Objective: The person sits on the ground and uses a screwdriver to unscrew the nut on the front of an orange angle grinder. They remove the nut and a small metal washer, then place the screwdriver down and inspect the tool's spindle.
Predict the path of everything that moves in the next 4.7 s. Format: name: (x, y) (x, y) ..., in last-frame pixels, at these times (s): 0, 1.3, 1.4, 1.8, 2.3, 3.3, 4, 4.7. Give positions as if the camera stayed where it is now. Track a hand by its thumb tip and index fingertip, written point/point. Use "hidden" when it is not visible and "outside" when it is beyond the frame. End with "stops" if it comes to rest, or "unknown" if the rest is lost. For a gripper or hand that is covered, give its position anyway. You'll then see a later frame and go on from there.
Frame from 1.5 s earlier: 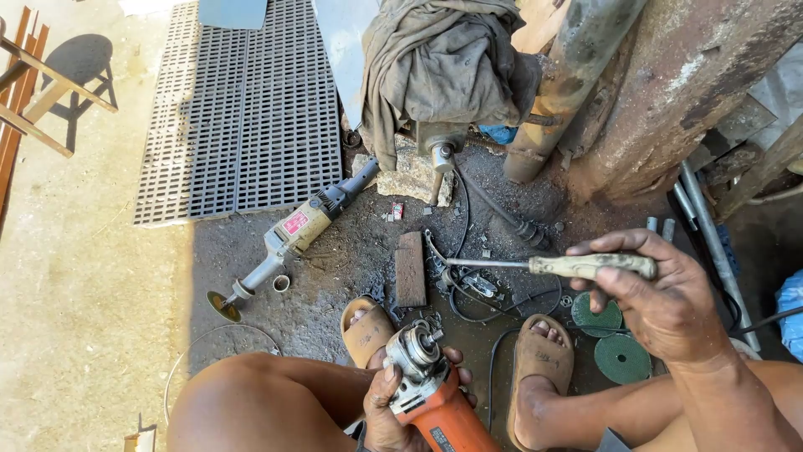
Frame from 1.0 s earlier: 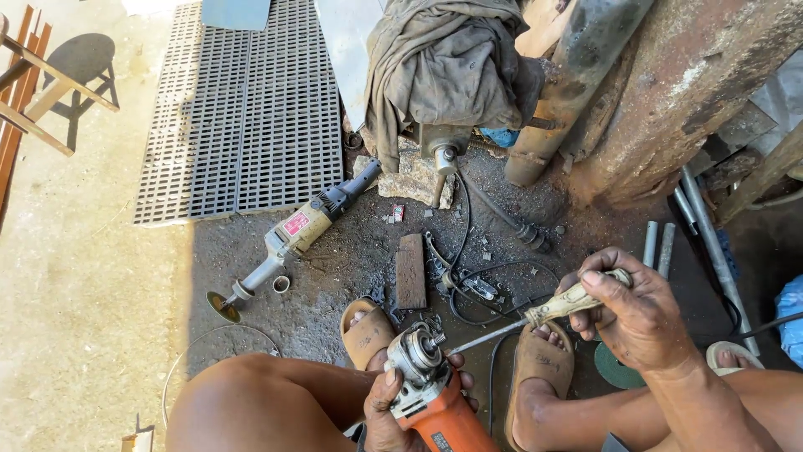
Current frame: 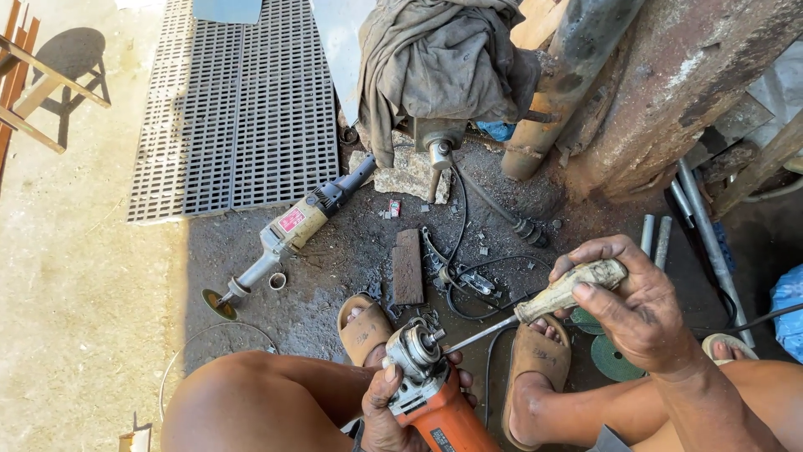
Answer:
cream-handled screwdriver: (536, 308) (527, 302) (527, 304) (527, 307) (526, 306) (553, 322) (549, 324) (534, 311)
orange angle grinder: (434, 399) (431, 396) (431, 397) (431, 396) (426, 395) (414, 402) stops
left hand: (395, 374)/(446, 350) (391, 366)/(437, 347) (391, 368)/(432, 345) (392, 367)/(431, 344) (390, 371)/(438, 348) (352, 390)/(425, 360) (356, 391)/(425, 352) (362, 385)/(435, 349)
right hand: (581, 290)/(575, 261) (561, 280)/(568, 255) (560, 282)/(571, 255) (578, 297)/(569, 257) (576, 289)/(562, 241) (626, 289)/(624, 246) (627, 299)/(631, 253) (621, 295)/(613, 235)

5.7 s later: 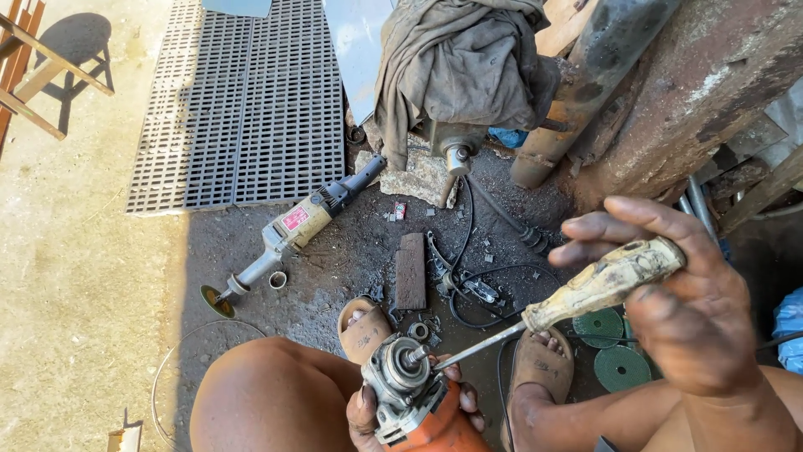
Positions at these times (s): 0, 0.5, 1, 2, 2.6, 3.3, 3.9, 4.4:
cream-handled screwdriver: (548, 313) (544, 302) (548, 311) (557, 335) (556, 341) (561, 362) (559, 391) (550, 358)
orange angle grinder: (427, 414) (426, 417) (429, 413) (425, 417) (425, 414) (414, 417) (397, 437) (392, 435)
left hand: (365, 395)/(454, 370) (367, 395)/(444, 366) (369, 391)/(445, 365) (364, 396)/(445, 370) (367, 394)/(446, 359) (362, 388)/(438, 357) (348, 407)/(405, 363) (347, 414)/(398, 379)
right hand: (647, 297)/(616, 206) (604, 266)/(601, 225) (628, 310)/(622, 228) (617, 336)/(662, 273) (622, 350)/(655, 282) (640, 381)/(647, 333) (631, 430)/(629, 365) (626, 362)/(602, 313)

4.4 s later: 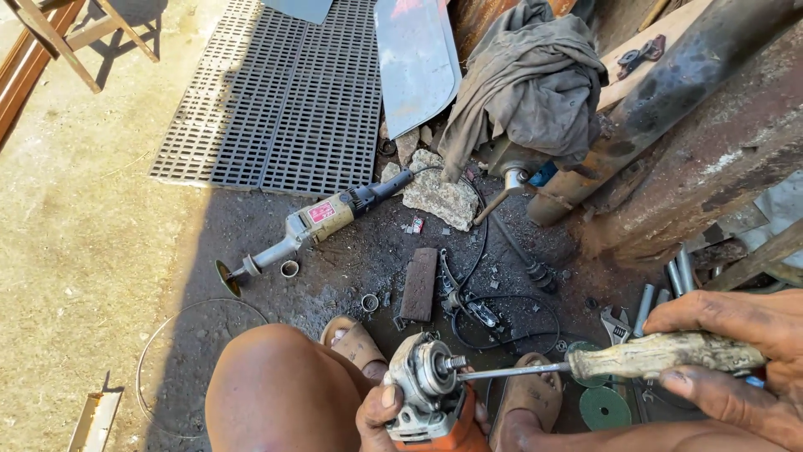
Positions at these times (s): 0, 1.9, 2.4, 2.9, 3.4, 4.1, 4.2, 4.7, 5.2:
cream-handled screwdriver: (593, 363) hidden hidden hidden (546, 411) (533, 384) (535, 373) (548, 390) (555, 380)
orange angle grinder: (437, 414) (442, 348) (434, 361) (438, 365) (437, 372) (437, 375) (434, 372) (440, 376) (441, 380)
left hand: (395, 389)/(446, 364) (448, 325)/(422, 285) (444, 331)/(411, 288) (448, 331)/(413, 291) (450, 333)/(414, 290) (450, 329)/(413, 288) (447, 328)/(411, 288) (454, 338)/(418, 296) (455, 339)/(422, 297)

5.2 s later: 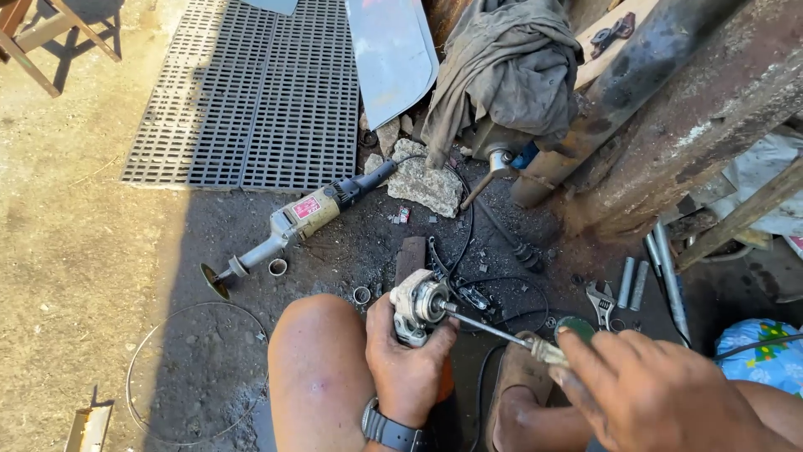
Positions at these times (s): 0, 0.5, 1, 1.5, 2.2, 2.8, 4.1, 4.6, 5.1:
cream-handled screwdriver: (551, 354) (556, 341) (543, 348) (538, 344) (541, 335) (532, 330) (526, 346) (534, 341) (535, 344)
orange angle grinder: (439, 364) (428, 354) (429, 352) (430, 354) (429, 351) (433, 352) (436, 357) stops
left hand: (450, 323)/(415, 284) (438, 313)/(409, 288) (438, 318)/(410, 286) (439, 314)/(411, 286) (434, 315)/(415, 293) (442, 314)/(413, 289) (450, 316)/(417, 285) stops
right hand: (562, 376)/(560, 339) (582, 370)/(575, 341) (572, 386)/(560, 335) (567, 373)/(557, 326) (567, 372)/(560, 326) (554, 365)/(550, 322) (543, 377)/(543, 338) (551, 371)/(552, 332) (549, 372)/(556, 335)

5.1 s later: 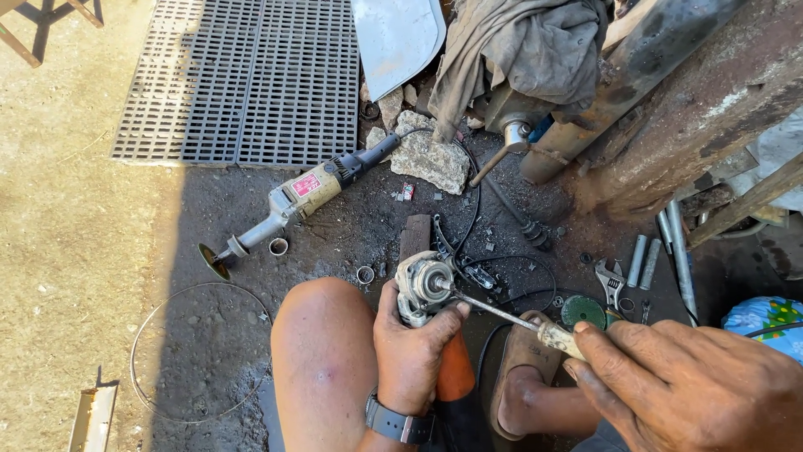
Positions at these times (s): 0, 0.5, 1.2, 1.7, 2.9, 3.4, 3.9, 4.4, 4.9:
cream-handled screwdriver: (557, 338) (558, 339) (549, 342) (555, 341) (563, 339) (572, 328) (571, 336) (563, 346) (557, 346)
right hand: (573, 368)/(580, 328) (575, 368)/(581, 331) (583, 373)/(568, 336) (586, 369)/(574, 335) (569, 354)/(570, 352) (598, 392)/(573, 325) (609, 383)/(585, 352) (600, 378)/(580, 355) (584, 372)/(573, 344)

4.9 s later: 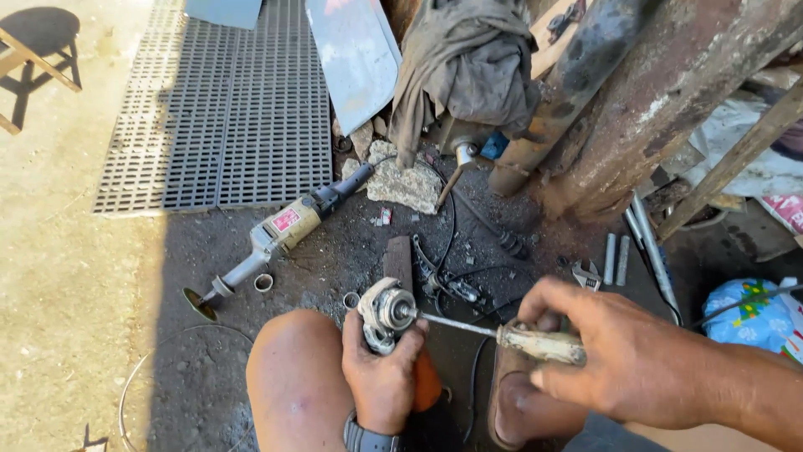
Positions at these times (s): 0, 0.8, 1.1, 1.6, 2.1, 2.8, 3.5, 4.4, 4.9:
cream-handled screwdriver: (517, 339) (526, 320) (540, 320) (549, 331) (519, 341) (509, 337) (512, 337) (516, 326) (515, 326)
orange angle grinder: (420, 364) (418, 355) (417, 352) (418, 348) (419, 353) (421, 356) (424, 358) (430, 360) (431, 360)
right hand: (542, 360)/(532, 336) (553, 347)/(548, 323) (567, 344)/(555, 311) (595, 378)/(587, 328) (565, 375)/(562, 325) (552, 366)/(553, 324) (551, 378)/(545, 354) (540, 361)/(532, 316) (541, 360)/(541, 323)

